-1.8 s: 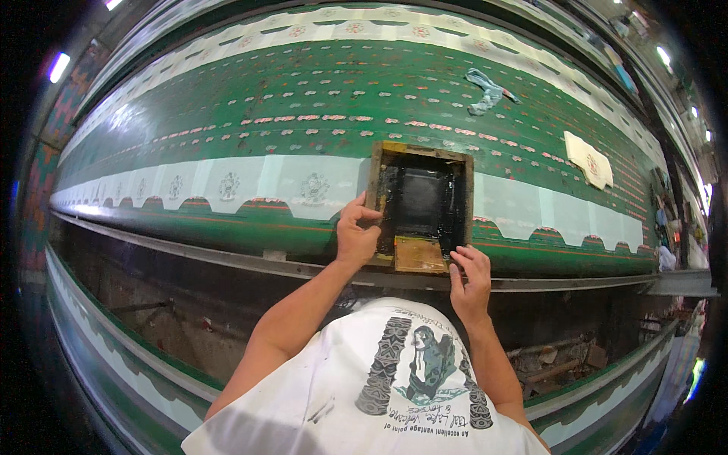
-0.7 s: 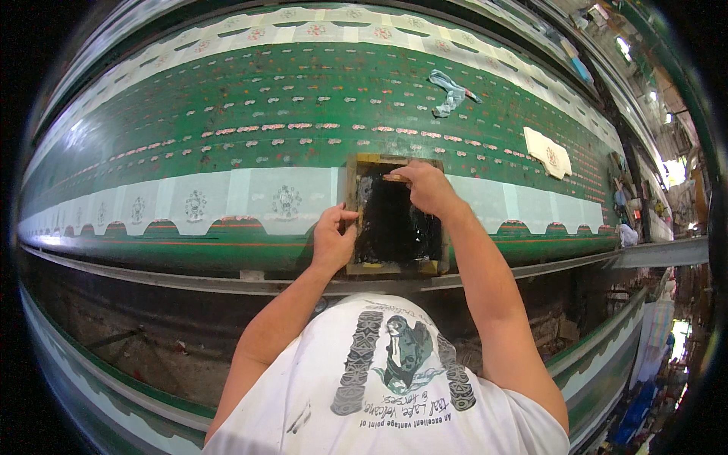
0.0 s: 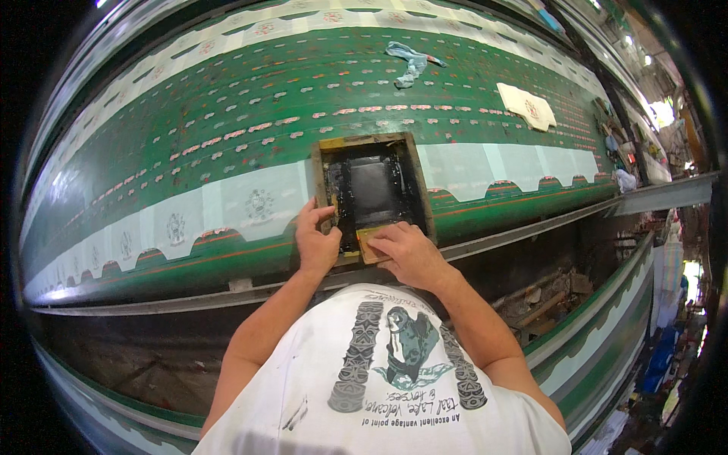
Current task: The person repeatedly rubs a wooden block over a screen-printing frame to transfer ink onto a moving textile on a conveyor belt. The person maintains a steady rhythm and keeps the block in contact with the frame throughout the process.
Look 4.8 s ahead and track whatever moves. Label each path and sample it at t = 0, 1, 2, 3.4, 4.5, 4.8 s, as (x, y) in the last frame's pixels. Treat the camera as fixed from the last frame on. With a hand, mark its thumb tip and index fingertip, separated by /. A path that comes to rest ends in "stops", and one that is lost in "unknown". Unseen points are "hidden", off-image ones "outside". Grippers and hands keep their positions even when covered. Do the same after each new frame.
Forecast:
wooden screen-printing frame: (372, 197) (466, 182) (462, 184) (505, 178) (519, 178) (519, 179)
wooden squeegee block: (378, 242) (478, 223) (460, 148) (516, 215) (521, 159) (518, 151)
left hand: (333, 227)/(332, 209) (428, 213)/(432, 201) (432, 203)/(432, 191) (480, 204)/(485, 194) (495, 190)/(493, 178) (496, 192)/(495, 179)
right hand: (384, 260)/(373, 244) (489, 238)/(491, 221) (472, 152)/(454, 146) (523, 226)/(517, 214) (531, 162)/(520, 158) (525, 157)/(513, 149)

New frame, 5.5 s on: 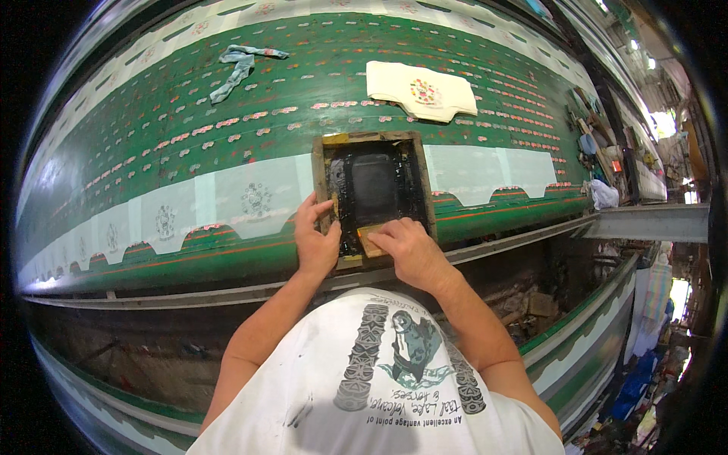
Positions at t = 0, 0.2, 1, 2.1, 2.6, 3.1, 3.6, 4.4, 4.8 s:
wooden screen-printing frame: (373, 196) (373, 196) (475, 185) (470, 186) (471, 183) (471, 186) (524, 182) stops
wooden squeegee block: (379, 239) (380, 246) (482, 229) (472, 152) (481, 217) (478, 228) (529, 218) (539, 203) (527, 153)
left hand: (334, 223)/(331, 202) (330, 229)/(332, 207) (433, 212)/(438, 200) (439, 213)/(444, 205) (441, 214)/(446, 206) (431, 214)/(436, 202) (499, 203)/(505, 195) (498, 203)/(501, 193) (497, 196)/(500, 188)
right hand: (393, 251)/(373, 236) (387, 269)/(381, 247) (492, 245)/(495, 228) (483, 158)/(467, 149) (490, 223)/(476, 213) (496, 233)/(500, 215) (544, 222)/(547, 209) (546, 206)/(539, 204) (534, 157)/(523, 151)

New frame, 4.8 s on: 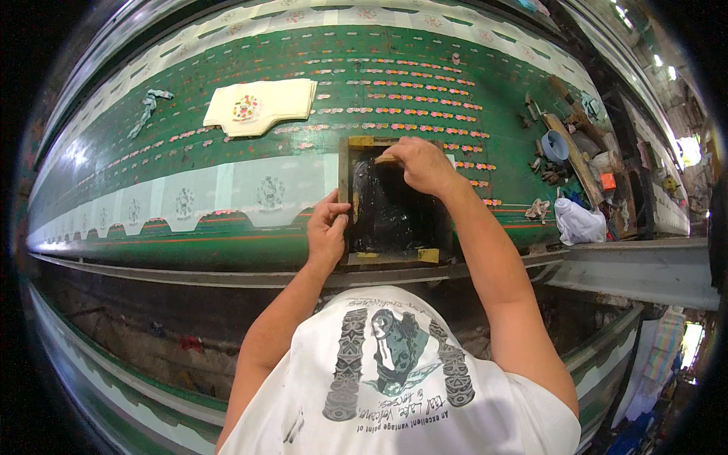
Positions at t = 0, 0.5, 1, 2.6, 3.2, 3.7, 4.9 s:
wooden screen-printing frame: (395, 201) (392, 202) (391, 201) (494, 425) (492, 439) (499, 435) (541, 412)
wooden squeegee block: (392, 157) (396, 212) (393, 248) (467, 416) (487, 418) (491, 416) (538, 395)
left hand: (343, 217)/(347, 207) (341, 218)/(344, 210) (345, 224)/(347, 204) (503, 385)/(517, 393) (517, 409)/(521, 418) (525, 411)/(525, 415) (563, 393)/(564, 386)
right hand: (407, 161)/(384, 155) (405, 221)/(388, 208) (389, 272)/(386, 246) outside/(459, 444) outside/(452, 451) (453, 449)/(460, 441) (509, 432)/(507, 425)

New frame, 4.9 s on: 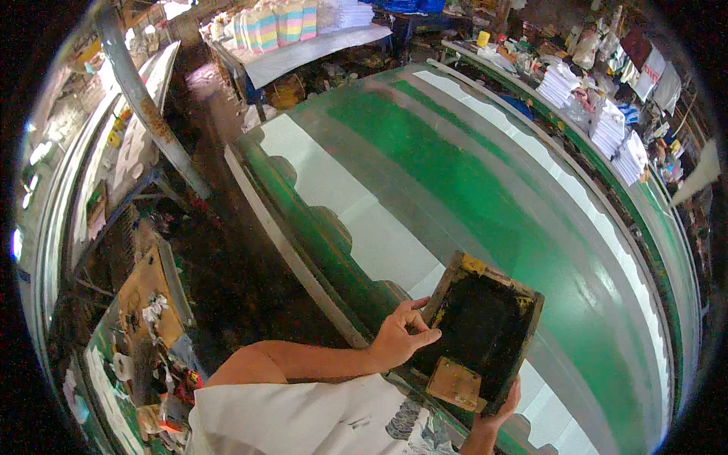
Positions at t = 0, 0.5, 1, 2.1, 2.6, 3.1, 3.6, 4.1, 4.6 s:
wooden screen-printing frame: (477, 333) (434, 271) (369, 214) (351, 179) (292, 146) (283, 144) (288, 143) (285, 152) (285, 154)
wooden squeegee block: (456, 384) (418, 331) (353, 272) (315, 224) (262, 170) (253, 158) (256, 151) (289, 133) (296, 125)
left hand: (437, 333)/(423, 335) (386, 271)/(382, 270) (314, 209)/(312, 213) (298, 174)/(303, 163) (263, 142)/(269, 135) (263, 149)/(264, 143) stops
right hand: (518, 377)/(506, 362) (492, 330)/(479, 309) (441, 274)/(428, 260) (382, 243)/(389, 235) (289, 179)/(307, 182) (251, 171)/(256, 155) (253, 160)/(255, 148) (291, 136)/(292, 131) (296, 133)/(296, 122)

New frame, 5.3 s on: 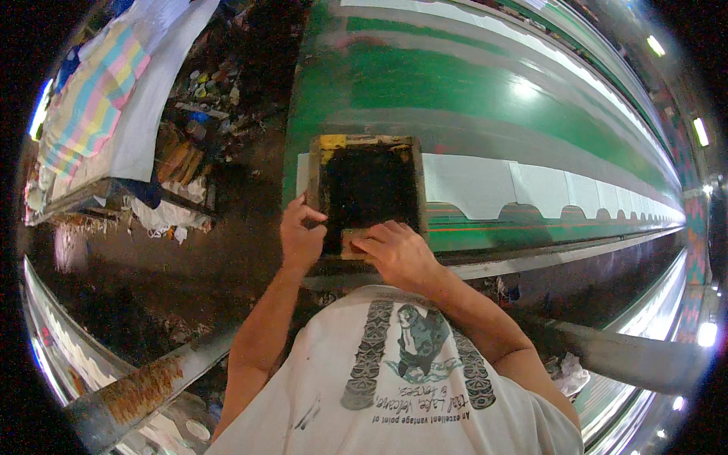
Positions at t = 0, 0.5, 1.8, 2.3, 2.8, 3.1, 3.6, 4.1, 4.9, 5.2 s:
wooden screen-printing frame: (367, 196) (438, 194) (472, 201) (471, 201) (467, 199) (474, 201) (481, 199) (537, 202) (547, 199) (548, 203)
wooden squeegee block: (364, 242) (436, 243) (484, 199) (476, 162) (480, 215) (482, 240) (482, 242) (539, 241) (557, 228) (552, 194)
left hand: (316, 227)/(317, 217) (388, 229)/(390, 223) (434, 214)/(429, 197) (426, 211)/(429, 202) (423, 213)/(425, 209) (435, 214)/(435, 202) (435, 221)/(440, 208) (507, 226)/(512, 218) (522, 220)/(524, 214) (527, 214)/(524, 202)
right hand: (373, 260)/(359, 241) (454, 256)/(446, 242) (497, 202)/(484, 195) (486, 168)/(472, 156) (488, 225)/(472, 209) (487, 258)/(478, 237) (515, 239)/(519, 225) (562, 236)/(564, 227) (567, 237)/(558, 226) (563, 196)/(552, 190)

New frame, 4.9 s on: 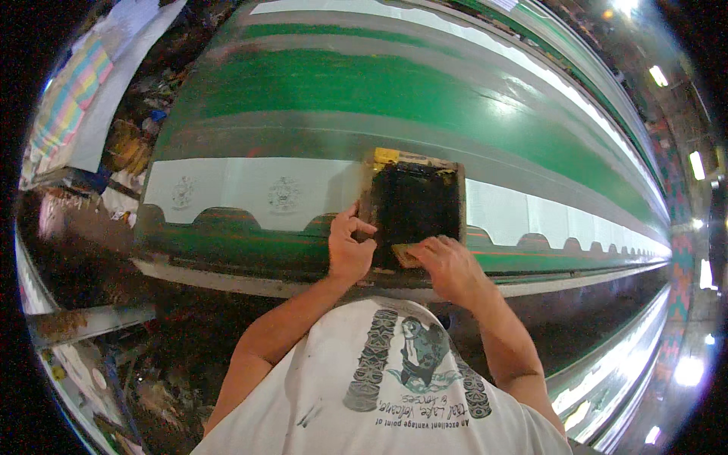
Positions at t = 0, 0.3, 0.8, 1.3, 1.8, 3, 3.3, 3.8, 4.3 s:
wooden screen-printing frame: (413, 213) (411, 218) (409, 218) (412, 219) (445, 218) (502, 224) (496, 229) (487, 230) (499, 223)
wooden squeegee block: (412, 254) (419, 206) (410, 210) (407, 267) (442, 275) (510, 261) (509, 218) (507, 229) (508, 263)
left hand: (368, 239)/(369, 231) (372, 231)/(369, 216) (364, 235)/(367, 221) (365, 242)/(368, 219) (392, 251)/(397, 240) (469, 255)/(475, 243) (460, 246)/(463, 240) (451, 247)/(454, 240) (465, 249)/(468, 230)
right hand: (431, 268)/(412, 251) (438, 209)/(420, 201) (425, 224)/(405, 206) (413, 289)/(401, 264) (484, 268)/(484, 256) (522, 269)/(511, 257) (518, 222)/(507, 217) (516, 237)/(503, 223) (516, 276)/(507, 262)

